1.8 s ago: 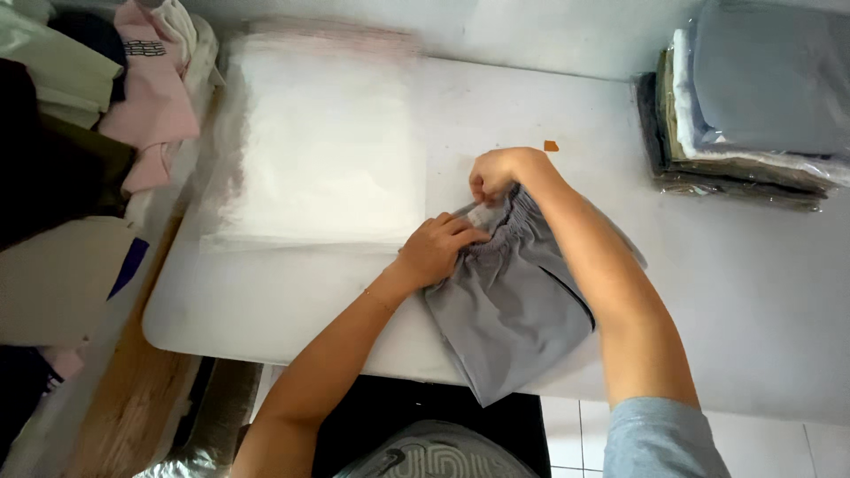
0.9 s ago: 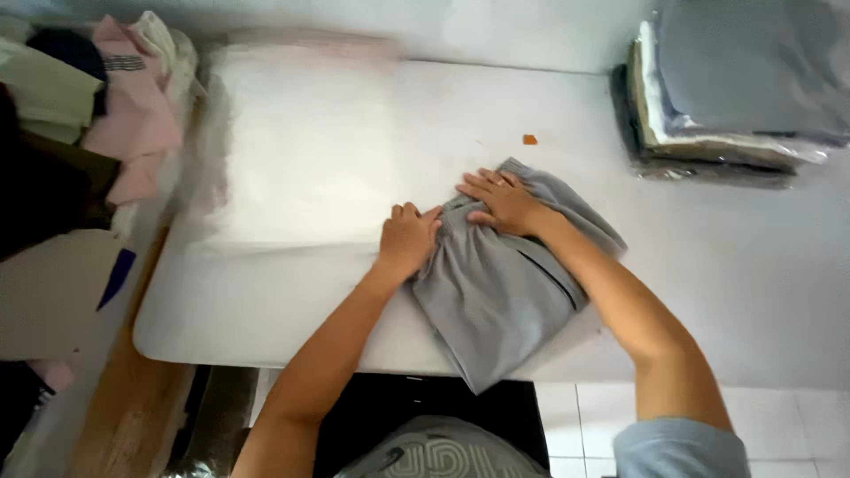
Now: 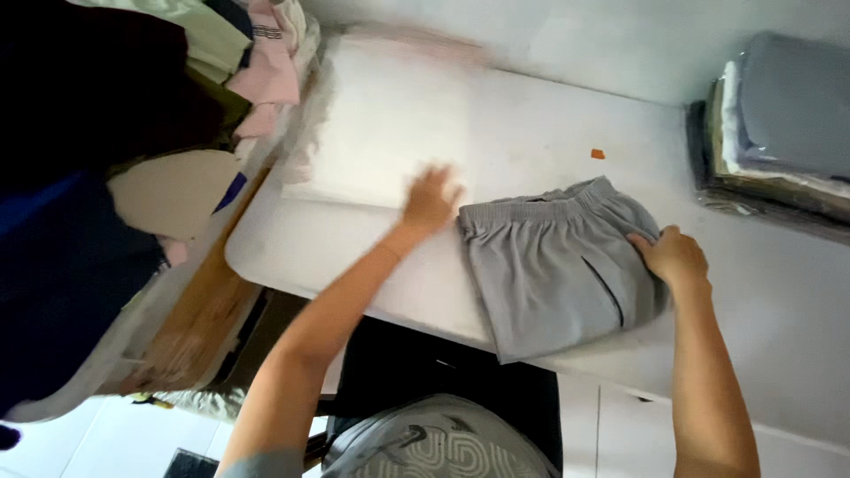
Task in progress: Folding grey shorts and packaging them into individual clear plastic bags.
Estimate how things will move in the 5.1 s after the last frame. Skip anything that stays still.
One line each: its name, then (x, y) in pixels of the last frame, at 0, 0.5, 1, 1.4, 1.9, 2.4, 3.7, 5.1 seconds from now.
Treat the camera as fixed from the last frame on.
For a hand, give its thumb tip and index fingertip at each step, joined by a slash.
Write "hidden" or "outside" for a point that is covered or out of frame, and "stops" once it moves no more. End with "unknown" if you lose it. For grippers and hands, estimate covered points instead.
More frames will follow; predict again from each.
clear plastic bag: (392, 126) (392, 127) (425, 183) (426, 161) (446, 172) (426, 167) (418, 187) (522, 144)
left hand: (461, 187)/(454, 166) (383, 156)/(387, 146) (431, 240)/(455, 227) (356, 174)/(368, 168) (457, 210)/(455, 192) (418, 157)/(412, 146) (423, 263)/(436, 254) (487, 217)/(488, 194)
right hand: (628, 234)/(666, 241) (531, 235)/(546, 210) (484, 158)/(533, 154) (528, 209)/(570, 184) (498, 211)/(495, 201) (488, 180)/(482, 172) (480, 257)/(460, 246) (505, 197)/(515, 184)

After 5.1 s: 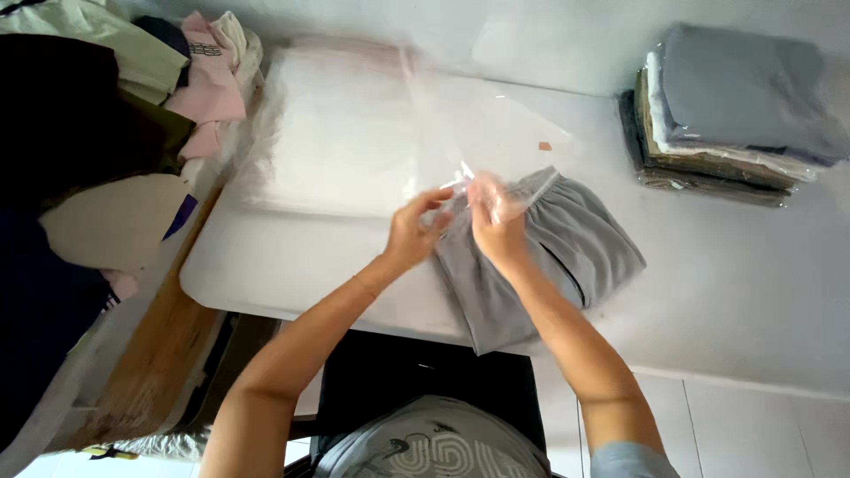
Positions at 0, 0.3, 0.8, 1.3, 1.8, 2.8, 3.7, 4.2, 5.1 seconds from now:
grey shorts: (538, 258) (538, 258) (538, 258) (538, 258) (538, 258) (519, 253) (536, 252) (536, 250) (527, 236)
clear plastic bag: (478, 139) (433, 152) (415, 171) (389, 177) (408, 173) (390, 188) stops
left hand: (453, 213)/(451, 191) (366, 168)/(390, 149) (367, 184)/(342, 169) (435, 226)/(426, 200) (389, 195)/(404, 203) (463, 280)/(436, 299) (515, 265)/(494, 225) (460, 211)/(467, 204) (425, 248)/(421, 239)
right hand: (468, 191)/(476, 177) (435, 204)/(435, 193) (456, 211)/(444, 203) (459, 221)/(459, 218) (458, 221)/(462, 222) (559, 206)/(589, 198) (523, 212)/(521, 220) (521, 238)/(520, 231) (541, 221)/(532, 213)

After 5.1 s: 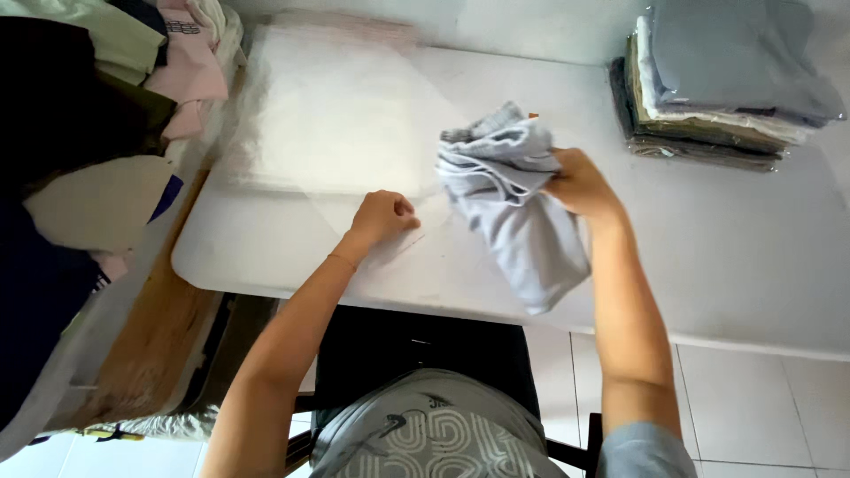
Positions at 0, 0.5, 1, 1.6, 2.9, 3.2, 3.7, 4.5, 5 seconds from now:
grey shorts: (515, 206) (465, 234) (459, 222) (423, 209) (457, 177) (475, 188) (459, 192) (448, 172) (447, 166)
clear plastic bag: (372, 159) (341, 145) (353, 133) (367, 127) (469, 173) (489, 179) (470, 184) (456, 166) (459, 170)
left hand: (416, 224)/(411, 215) (385, 162)/(381, 169) (424, 179)/(416, 176) (468, 197)/(459, 181) (458, 253)/(479, 262) (494, 297)/(487, 257) (509, 323)/(517, 281) (468, 255)/(468, 244) (502, 282)/(512, 277)
right hand: (529, 190)/(520, 182) (459, 223)/(450, 223) (447, 191)/(446, 194) (427, 171)/(431, 166) (470, 158)/(480, 153) (484, 164)/(484, 160) (456, 167)/(457, 165) (443, 149)/(450, 142) (447, 144)/(453, 137)

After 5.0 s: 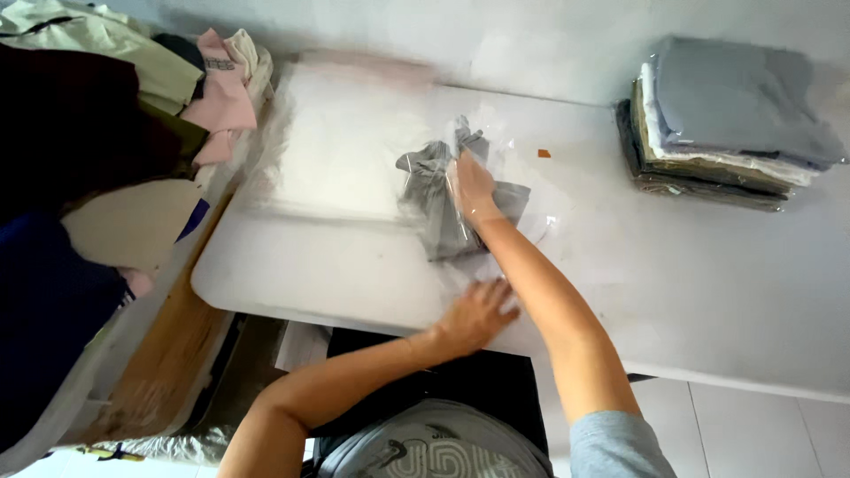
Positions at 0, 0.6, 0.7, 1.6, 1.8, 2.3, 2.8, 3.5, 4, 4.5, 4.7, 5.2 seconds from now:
grey shorts: (456, 195) (457, 193) (457, 192) (475, 201) (483, 203) (479, 207) (474, 208) (479, 201) (477, 202) (473, 193) stops
clear plastic bag: (467, 199) (469, 198) (468, 198) (486, 218) (489, 217) (482, 228) (486, 229) (489, 219) (485, 216) (482, 206) stops
left hand: (507, 310)/(517, 305) (479, 284)/(479, 287) (483, 297)/(482, 302) (484, 270)/(497, 267) (454, 255)/(456, 254) (481, 310)/(479, 313) (509, 336)/(502, 302) (492, 281)/(502, 266) (495, 263)/(507, 253) (497, 267)/(501, 266) (498, 269)/(504, 264) (498, 264)/(505, 256)
right hand: (456, 174)/(462, 169) (454, 172)/(462, 159) (458, 168)/(464, 157) (515, 190)/(530, 181) (498, 215)/(516, 212) (415, 238)/(410, 233) (458, 250)/(497, 213) (497, 221)/(530, 186) (484, 216)/(508, 210) (464, 173)/(497, 148) (465, 172)/(491, 146) (471, 172)/(473, 146)

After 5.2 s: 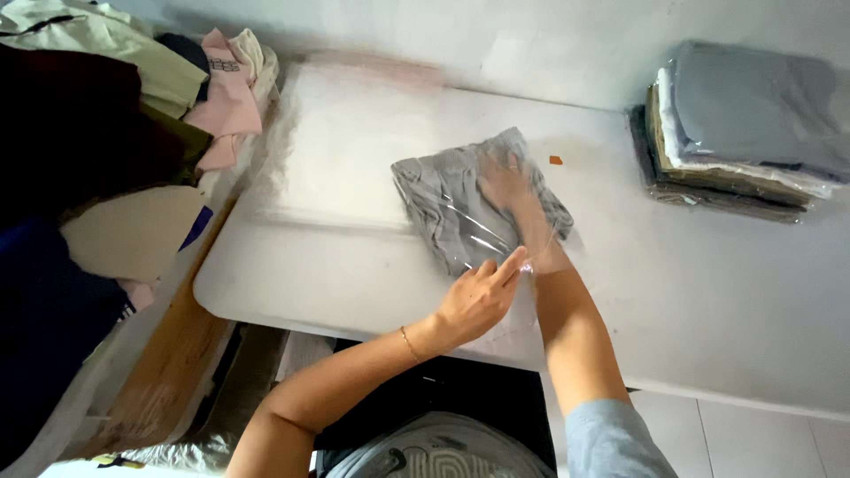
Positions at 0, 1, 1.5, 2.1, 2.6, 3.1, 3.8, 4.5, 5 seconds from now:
clear plastic bag: (489, 216) (498, 222) (510, 219) (510, 218) (504, 219) (505, 216) (506, 215) (503, 209) (500, 217)
left hand: (505, 283)/(512, 274) (505, 285)/(525, 262) (506, 291)/(519, 276) (507, 291)/(517, 276) (505, 289)/(514, 276) (510, 291)/(521, 278) (502, 290)/(517, 268) (494, 284)/(504, 260) (501, 292)/(509, 269)
right hand: (477, 180)/(480, 153) (497, 239)/(494, 212) (478, 264)/(466, 226) (436, 233)/(444, 213) (443, 221)/(433, 206) (431, 198)/(429, 189) (416, 199)/(427, 172) (465, 201)/(472, 184) (469, 266)/(462, 233)

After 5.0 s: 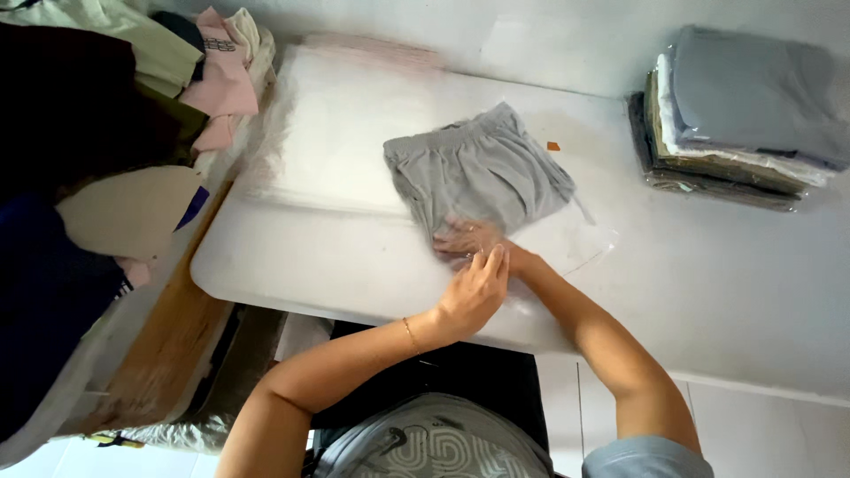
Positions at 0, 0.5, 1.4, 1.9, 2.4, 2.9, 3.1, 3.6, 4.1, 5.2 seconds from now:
clear plastic bag: (495, 202) (495, 199) (495, 202) (491, 205) (484, 203) (479, 194) stops
left hand: (494, 276)/(503, 253) (501, 280)/(508, 259) (563, 329)/(546, 285) (538, 348)/(531, 301) (508, 265)/(518, 253) (521, 230)/(526, 224) (533, 245)/(549, 232) (525, 258)/(527, 261) (512, 266)/(519, 260) (507, 266)/(522, 257)
right hand: (464, 252)/(457, 219) (465, 262)/(454, 246) (506, 196)/(548, 174) (475, 203)/(521, 177) (499, 199)/(536, 178) (457, 168)/(474, 145) (449, 160)/(467, 145) (434, 176)/(455, 135) (446, 196)/(448, 176) (403, 175)/(412, 133)

